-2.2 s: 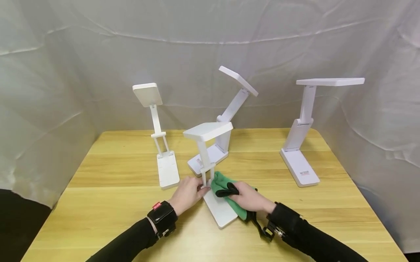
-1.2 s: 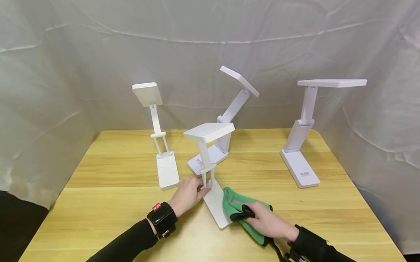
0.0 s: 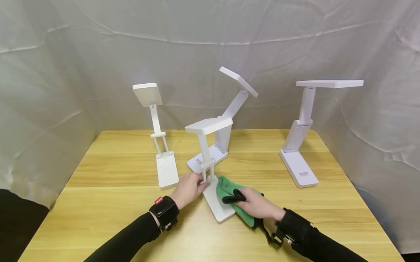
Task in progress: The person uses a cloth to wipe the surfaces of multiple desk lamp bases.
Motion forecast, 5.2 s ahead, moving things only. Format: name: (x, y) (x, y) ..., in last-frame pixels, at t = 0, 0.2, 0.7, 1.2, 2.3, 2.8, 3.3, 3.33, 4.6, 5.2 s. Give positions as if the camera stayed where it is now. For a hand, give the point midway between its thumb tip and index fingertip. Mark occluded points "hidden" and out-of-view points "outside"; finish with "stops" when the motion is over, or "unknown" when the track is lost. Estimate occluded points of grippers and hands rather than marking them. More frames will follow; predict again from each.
white folding desk lamp: (206, 156) (206, 154) (206, 153) (206, 153) (205, 153) (205, 153) (203, 150) stops
green cloth with black trim: (236, 198) (230, 188) (242, 203) (239, 199) (234, 195) (234, 196) (233, 199) (233, 199) (224, 195) (230, 198)
left hand: (210, 183) (210, 181) (209, 181) (209, 181) (209, 181) (216, 160) (218, 152) (217, 152) (216, 150) (214, 155)
right hand: (234, 202) (230, 193) (235, 201) (232, 196) (229, 203) (228, 202) (228, 203) (228, 203) (216, 205) (223, 207)

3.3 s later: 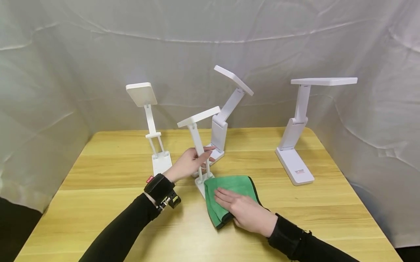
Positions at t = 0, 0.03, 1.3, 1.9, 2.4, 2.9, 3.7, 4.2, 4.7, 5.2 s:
white folding desk lamp: (199, 150) (200, 149) (199, 148) (197, 150) (197, 150) (197, 150) (197, 150) (196, 150) (192, 155) (189, 156)
green cloth with black trim: (230, 198) (230, 198) (221, 195) (227, 197) (232, 205) (229, 206) (232, 206) (231, 206) (229, 194) (228, 191)
left hand: (214, 151) (213, 151) (212, 149) (211, 154) (210, 155) (210, 154) (210, 155) (210, 155) (207, 167) (206, 188)
right hand: (225, 203) (225, 203) (213, 204) (220, 207) (226, 214) (225, 215) (227, 215) (226, 214) (223, 203) (228, 199)

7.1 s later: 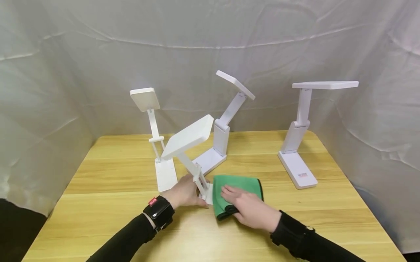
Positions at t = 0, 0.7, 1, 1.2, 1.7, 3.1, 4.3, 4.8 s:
green cloth with black trim: (237, 194) (239, 194) (234, 205) (249, 202) (252, 201) (250, 210) (251, 197) (250, 191)
right hand: (228, 204) (230, 204) (228, 216) (242, 211) (243, 196) (246, 199) (245, 191) (244, 184)

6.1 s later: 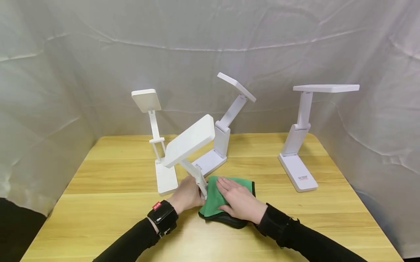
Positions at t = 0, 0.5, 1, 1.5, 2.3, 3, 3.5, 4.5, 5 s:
green cloth with black trim: (228, 201) (243, 202) (232, 203) (246, 203) (243, 199) (245, 194) (232, 192) (238, 194) (238, 194)
right hand: (219, 196) (238, 194) (225, 194) (235, 196) (235, 188) (231, 187) (218, 189) (225, 193) (224, 190)

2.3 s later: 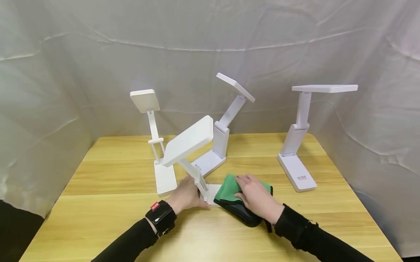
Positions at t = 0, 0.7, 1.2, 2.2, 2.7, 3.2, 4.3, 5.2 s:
green cloth with black trim: (242, 199) (244, 195) (231, 193) (238, 195) (237, 194) (249, 197) (231, 193) (238, 212)
right hand: (235, 188) (231, 188) (217, 190) (225, 193) (223, 190) (235, 193) (218, 191) (226, 218)

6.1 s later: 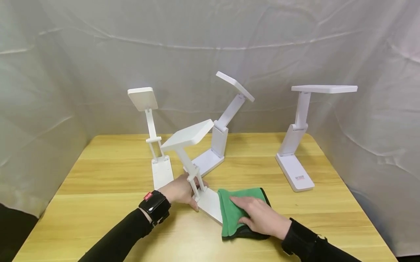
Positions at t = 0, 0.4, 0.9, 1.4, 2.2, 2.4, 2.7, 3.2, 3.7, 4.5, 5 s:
white folding desk lamp: (188, 165) (188, 166) (188, 166) (184, 175) (157, 184) (137, 185) (115, 173) (103, 141) (105, 140) (100, 130) (100, 129)
green cloth with black trim: (242, 213) (241, 211) (245, 212) (241, 222) (231, 214) (226, 214) (226, 213) (224, 216) (222, 216) (224, 212) (224, 207)
left hand: (204, 198) (205, 199) (204, 200) (198, 204) (171, 215) (153, 214) (133, 201) (117, 164) (114, 176) (113, 171) (113, 168)
right hand: (235, 208) (234, 207) (238, 208) (234, 217) (226, 205) (222, 204) (220, 203) (218, 207) (218, 206) (219, 201) (221, 195)

